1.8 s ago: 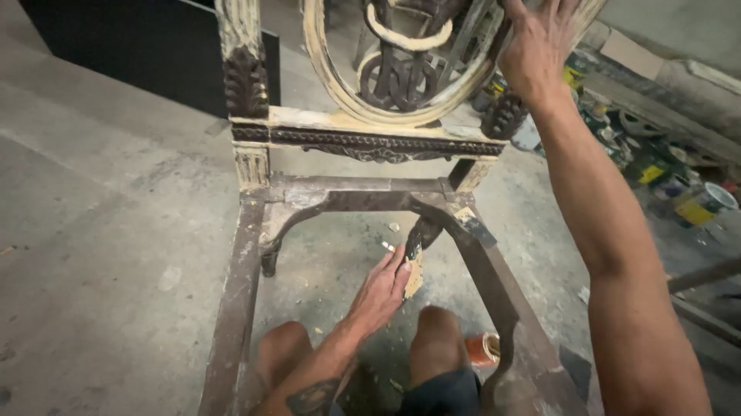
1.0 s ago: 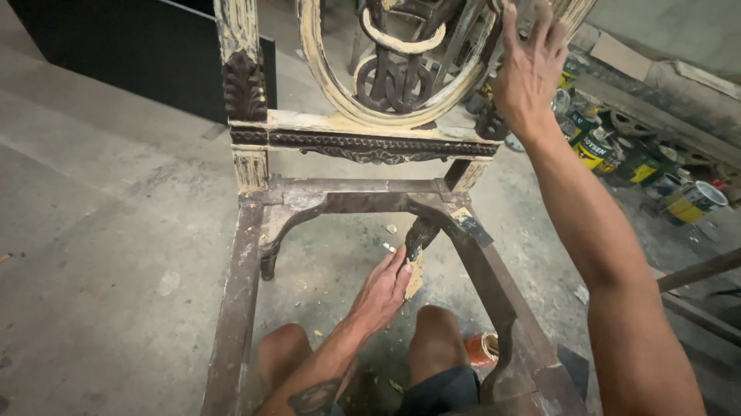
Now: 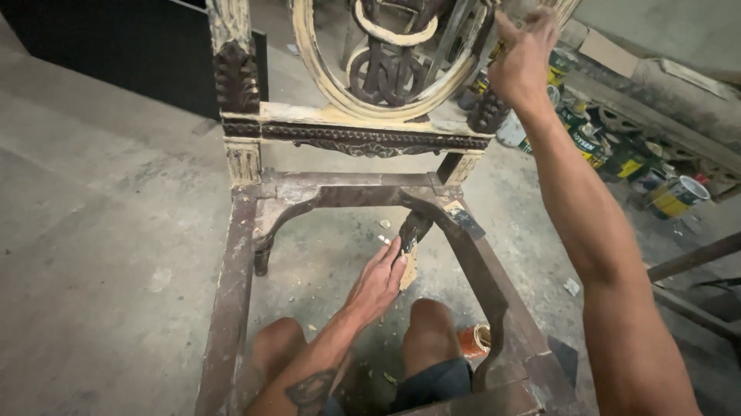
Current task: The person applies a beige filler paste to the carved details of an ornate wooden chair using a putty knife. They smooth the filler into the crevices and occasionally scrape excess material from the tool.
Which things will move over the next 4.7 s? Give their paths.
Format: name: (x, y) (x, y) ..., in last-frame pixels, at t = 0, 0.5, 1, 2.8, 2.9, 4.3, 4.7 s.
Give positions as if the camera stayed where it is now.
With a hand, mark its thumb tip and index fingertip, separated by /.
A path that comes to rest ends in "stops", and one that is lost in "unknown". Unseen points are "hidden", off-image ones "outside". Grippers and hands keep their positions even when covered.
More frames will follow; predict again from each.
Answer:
wide metal scraper loaded with beige filler: (409, 266) (408, 268) (408, 268) (428, 281) (442, 272) (399, 250) (401, 252)
white cigarette: (384, 239) (385, 242) (384, 242) (403, 255) (413, 244) (365, 231) (368, 232)
left hand: (403, 261)/(398, 240) (404, 261)/(398, 240) (404, 262)/(399, 240) (417, 271)/(420, 250) (427, 264)/(429, 248) (386, 245)/(375, 226) (390, 247)/(379, 227)
right hand: (513, 60)/(500, 4) (513, 48)/outside (515, 22)/outside unknown

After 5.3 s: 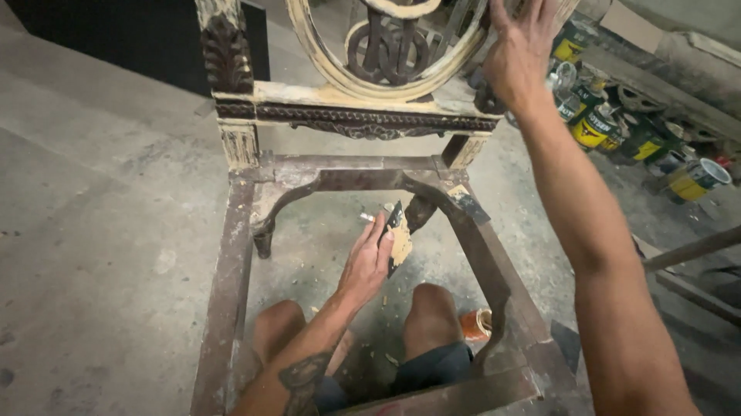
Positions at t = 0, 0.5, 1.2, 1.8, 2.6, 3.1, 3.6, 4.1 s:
right hand: (523, 31)/outside (547, 34)/outside (536, 47)/(495, 6) (471, 80)/(486, 24) (491, 53)/outside (501, 24)/outside (512, 33)/outside (484, 109)/(469, 96)

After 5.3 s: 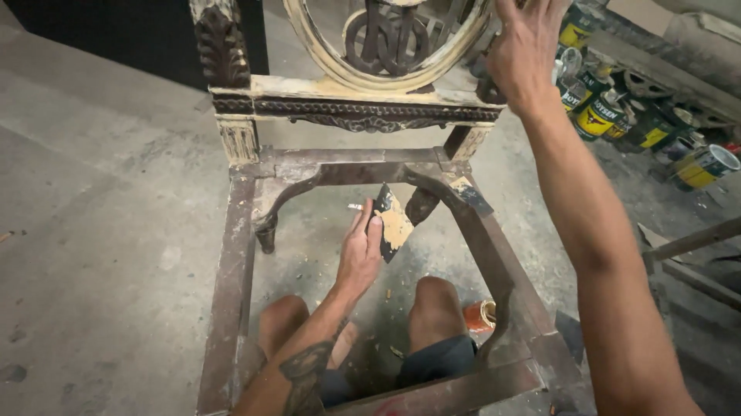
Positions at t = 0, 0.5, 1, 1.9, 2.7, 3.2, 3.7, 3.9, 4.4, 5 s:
wide metal scraper loaded with beige filler: (394, 224) (397, 228) (397, 226) (402, 231) (402, 233) (402, 231) (403, 232) stops
white cigarette: (355, 207) (361, 209) (363, 207) (367, 211) (371, 212) stops
left hand: (375, 219)/(367, 199) (381, 224)/(375, 202) (384, 226)/(379, 201) (389, 230)/(384, 206) (391, 231)/(387, 205) stops
right hand: (526, 42)/outside (510, 31)/outside (497, 29)/(508, 1) (484, 72)/(495, 10) (479, 60)/(486, 4) (475, 59)/(476, 4) (458, 67)/(483, 30) (489, 50)/(499, 1) (536, 33)/outside (494, 62)/(462, 23)

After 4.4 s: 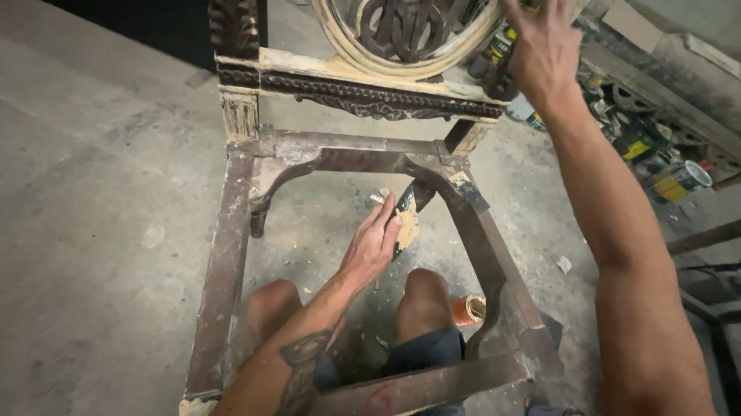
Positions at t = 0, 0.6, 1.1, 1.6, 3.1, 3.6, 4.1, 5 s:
wide metal scraper loaded with beige filler: (405, 221) (404, 224) (414, 206) (447, 189) (436, 198) (443, 192) (453, 181) (406, 187)
white cigarette: (377, 199) (375, 201) (370, 196) (382, 192) hidden hidden (365, 263) hidden
left hand: (396, 219)/(391, 194) (396, 220)/(391, 195) (393, 214)/(386, 192) (405, 211)/(392, 189) (574, 383)/(687, 397) unknown
right hand: (548, 27)/outside (505, 54)/(477, 11) (422, 236)/(419, 222) (443, 222)/(448, 204) (438, 221)/(450, 222) (445, 215)/(460, 219) (448, 210)/(455, 200) (428, 224)/(431, 220)

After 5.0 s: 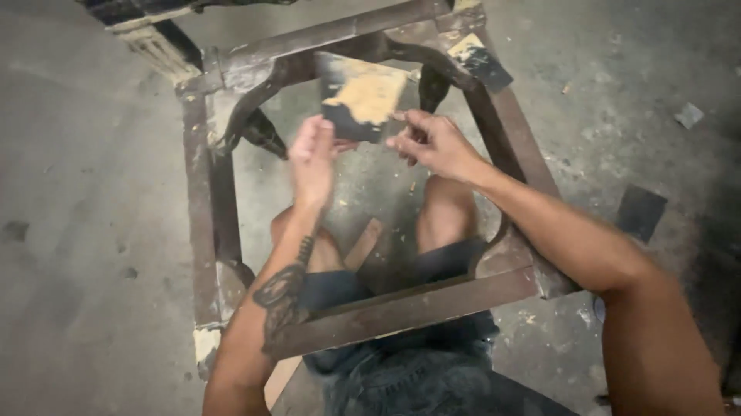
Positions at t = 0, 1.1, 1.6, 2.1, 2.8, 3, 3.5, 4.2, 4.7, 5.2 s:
wide metal scraper loaded with beige filler: (361, 97) (328, 121) (327, 114) (306, 102) (297, 100) (296, 99) (292, 94) (296, 102) (298, 107) (306, 111)
left hand: (325, 127)/(334, 120) (284, 114)/(299, 120) (286, 106)/(305, 111) (271, 90)/(285, 89) (269, 87)/(288, 85) (266, 84)/(286, 85) (260, 79)/(276, 89) (264, 85)/(287, 104) (272, 86)/(289, 106) (285, 89)/(296, 113)
right hand: (394, 141)/(399, 134) (406, 150)/(422, 155) (409, 133)/(420, 138) (421, 123)/(429, 117) (350, 128)/(313, 95) (346, 133)/(317, 108) (374, 28)/outside (360, 0)/outside outside outside

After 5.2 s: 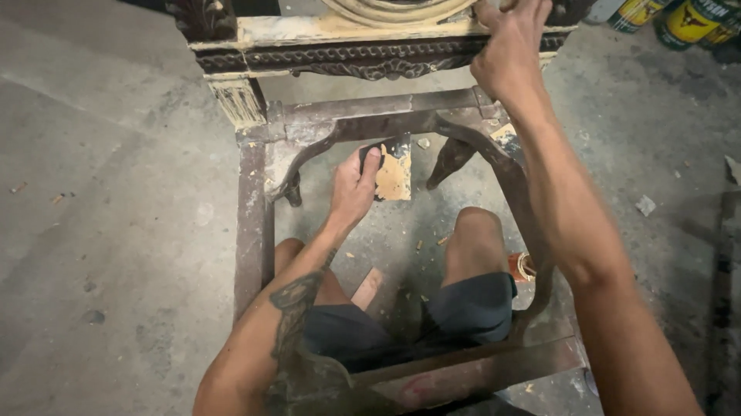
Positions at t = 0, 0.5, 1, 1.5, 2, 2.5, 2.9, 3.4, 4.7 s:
wide metal scraper loaded with beige filler: (388, 171) (390, 173) (389, 171) (376, 158) (376, 158) (378, 159) (383, 163) (383, 164) (390, 169)
left hand: (374, 150)/(376, 171) (379, 153)/(382, 171) (380, 152)/(384, 169) (354, 142)/(365, 147) (356, 143)/(368, 154) (355, 139)/(356, 162) (363, 144)/(366, 163) (366, 146)/(371, 162) (374, 149)/(380, 163)
right hand: (500, 56)/(474, 13) (495, 61)/(475, 7) (477, 72)/(471, 17) (433, 158)/(397, 127) (414, 196)/(382, 174) (458, 79)/(463, 17) (423, 78)/(447, 17) (422, 75)/(444, 7) (444, 41)/outside

